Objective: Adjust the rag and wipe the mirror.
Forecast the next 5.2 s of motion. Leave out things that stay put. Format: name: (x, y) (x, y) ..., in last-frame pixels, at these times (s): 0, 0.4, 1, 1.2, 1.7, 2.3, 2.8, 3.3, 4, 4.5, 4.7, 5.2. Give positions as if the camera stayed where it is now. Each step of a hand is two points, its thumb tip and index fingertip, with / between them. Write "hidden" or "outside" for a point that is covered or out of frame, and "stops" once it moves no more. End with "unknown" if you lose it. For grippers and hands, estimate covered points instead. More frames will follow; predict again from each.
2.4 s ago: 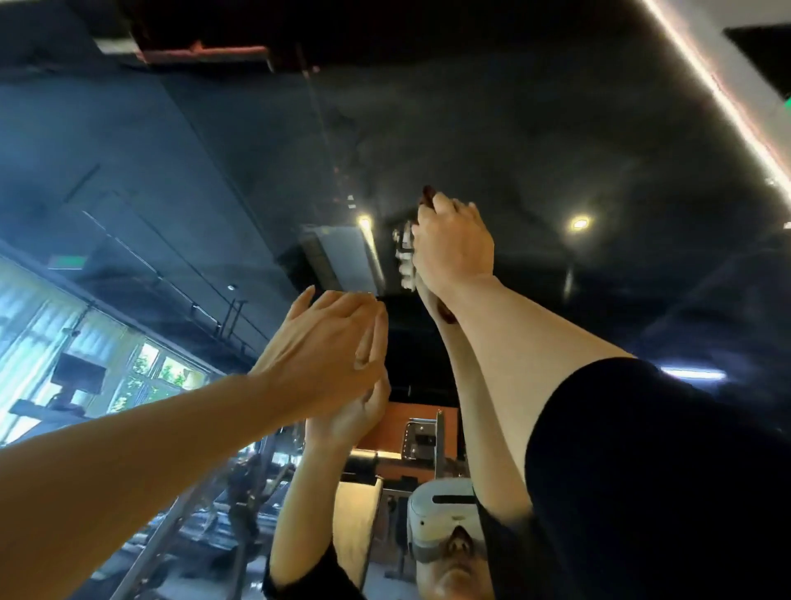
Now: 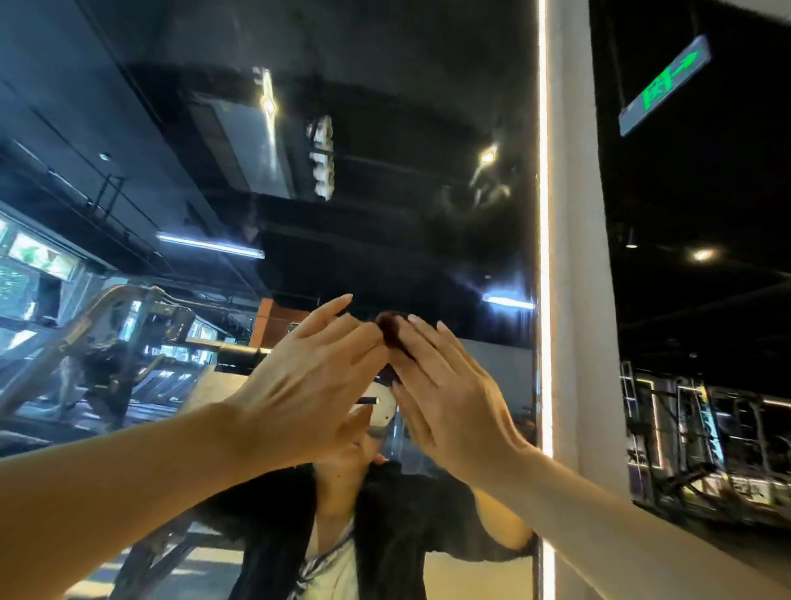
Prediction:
dark reddish-brown rag: hidden (431, 173) (451, 383) outside (444, 582) outside outside outside outside outside outside outside

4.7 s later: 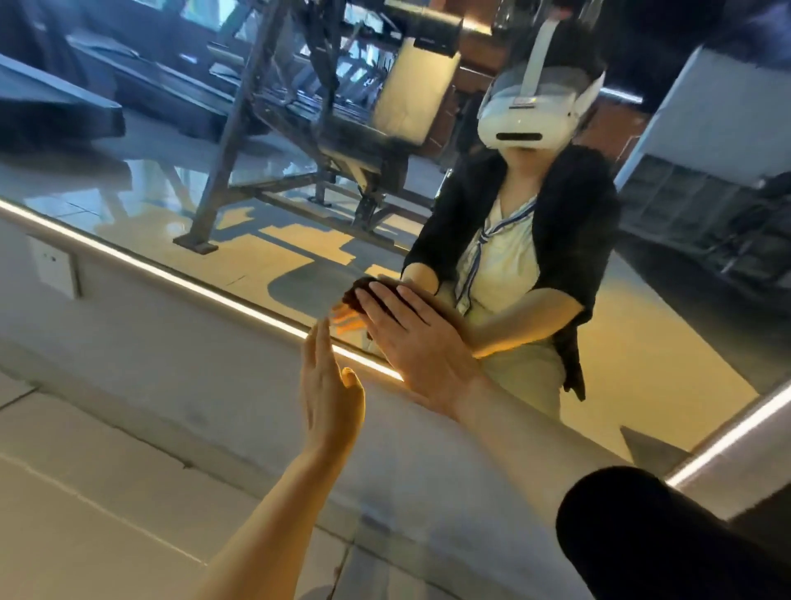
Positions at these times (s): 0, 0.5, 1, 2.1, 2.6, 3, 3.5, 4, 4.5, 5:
dark reddish-brown rag: (368, 292) outside outside outside outside outside hidden hidden hidden hidden
left hand: (337, 371)/(321, 311) (454, 294)/(479, 210) (521, 207)/(569, 105) outside outside outside outside unknown
right hand: (384, 330)/(361, 296) outside outside outside outside outside unknown

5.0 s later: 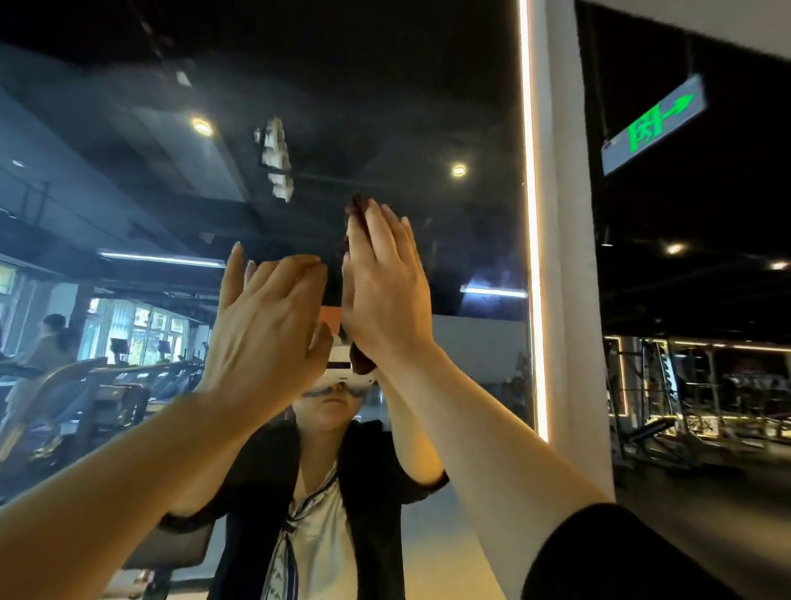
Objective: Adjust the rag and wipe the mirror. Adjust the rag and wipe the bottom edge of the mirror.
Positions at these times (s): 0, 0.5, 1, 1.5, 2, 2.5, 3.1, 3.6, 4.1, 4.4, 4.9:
dark reddish-brown rag: (360, 209) (379, 159) (505, 127) (519, 410) (566, 239) (487, 174) (621, 326) (586, 162) (537, 123) (556, 154) (552, 200)
left hand: (320, 326)/(321, 286) (330, 246)/(327, 216) (461, 233)/(459, 200) (465, 402)/(472, 354) (517, 280)/(520, 216) (438, 259)/(448, 210) (602, 314)/(592, 278) (534, 208)/(521, 193) (516, 212)/(510, 171) (517, 237)/(509, 186) (534, 295)/(526, 242)
right hand: (348, 251)/(360, 210) (374, 197)/(385, 156) (485, 159)/(501, 126) (520, 456)/(517, 408) (567, 217)/(563, 201) (478, 182)/(490, 151) (628, 248)/(611, 265) (575, 180)/(591, 137) (525, 153)/(521, 130) (563, 158)/(563, 127) (566, 216)/(550, 180)

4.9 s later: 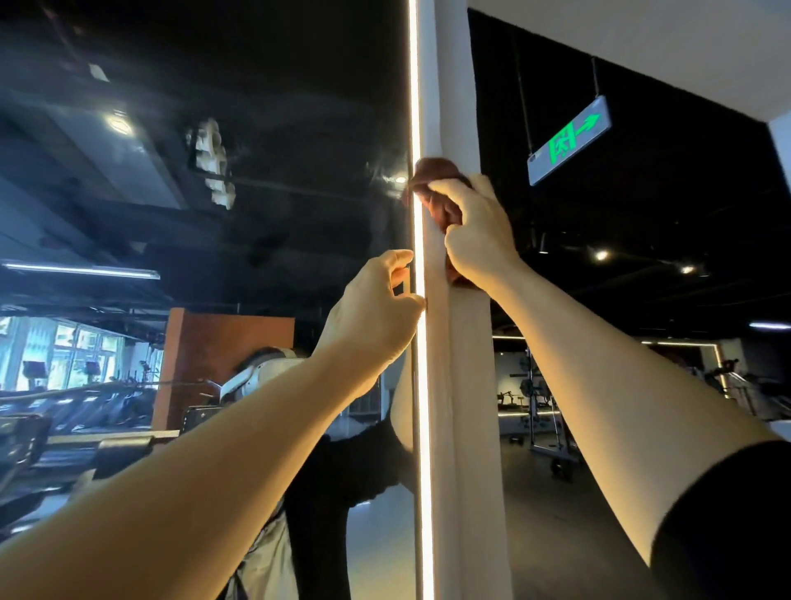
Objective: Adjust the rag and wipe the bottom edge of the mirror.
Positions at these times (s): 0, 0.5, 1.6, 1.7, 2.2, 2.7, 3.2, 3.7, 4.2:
dark reddish-brown rag: (438, 200) (427, 286) outside outside outside outside outside outside outside
left hand: (415, 297)/(408, 243) (411, 373)/(393, 314) outside outside outside outside outside outside outside
right hand: (451, 217)/(436, 180) (440, 335)/(425, 312) outside outside outside outside outside outside outside

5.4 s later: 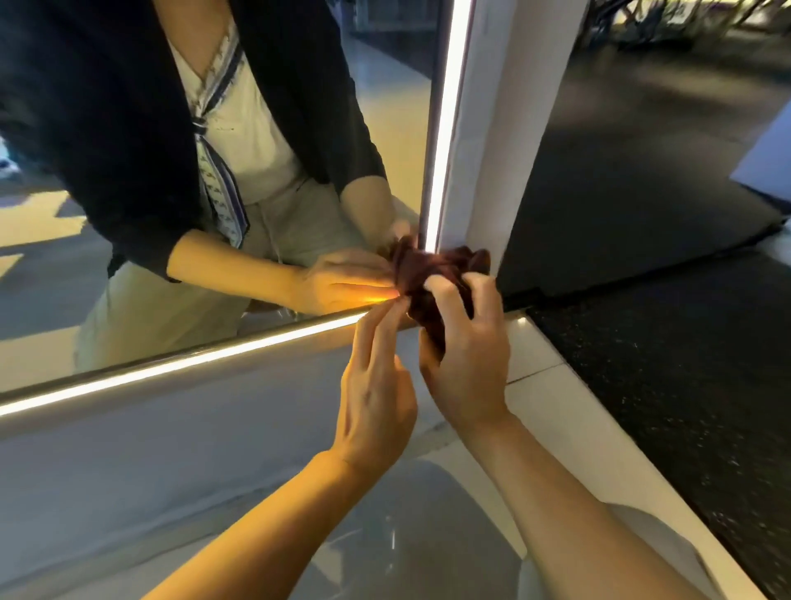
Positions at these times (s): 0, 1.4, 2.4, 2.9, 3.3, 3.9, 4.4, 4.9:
dark reddish-brown rag: (439, 285) (399, 321) (115, 479) (93, 400) outside (146, 402) outside outside
left hand: (386, 351)/(401, 296) (210, 445)/(216, 364) outside/(11, 436) (0, 521)/(3, 424) outside outside outside outside
right hand: (422, 307)/(431, 278) (386, 342)/(393, 301) (152, 438)/(116, 405) (102, 413)/(73, 357) outside (122, 444)/(158, 389) outside outside

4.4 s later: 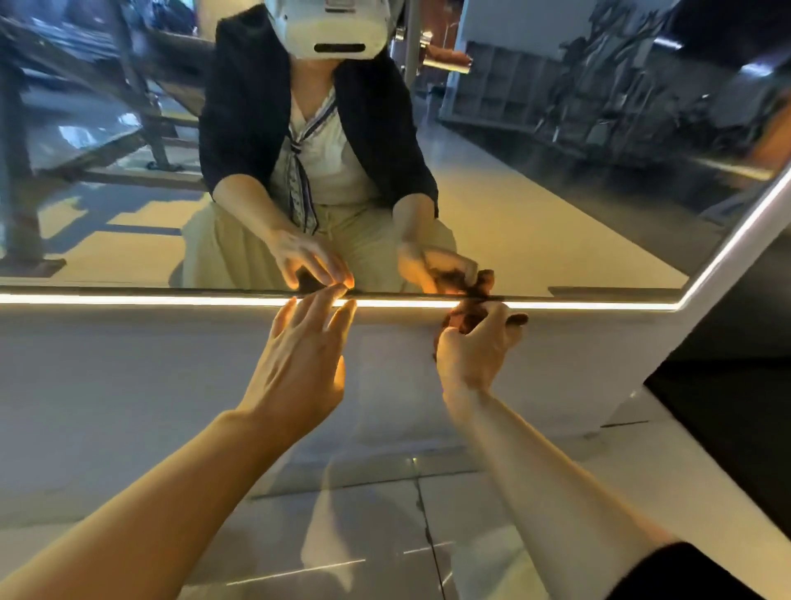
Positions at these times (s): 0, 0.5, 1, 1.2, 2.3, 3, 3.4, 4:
dark reddish-brown rag: (467, 320) (396, 305) (302, 362) (404, 319) (247, 332) (218, 301) (252, 312) (77, 363)
left hand: (327, 371)/(344, 309) (288, 363)/(321, 308) (248, 378)/(280, 315) (238, 378)/(268, 316) (166, 361)/(195, 296) (64, 364)/(88, 287) (18, 385)/(58, 317) outside
right hand: (461, 339)/(471, 310) (386, 334)/(383, 295) (318, 369)/(306, 329) (395, 349)/(430, 309) (266, 324)/(271, 276) (206, 330)/(224, 284) (236, 337)/(266, 310) (114, 337)/(118, 313)

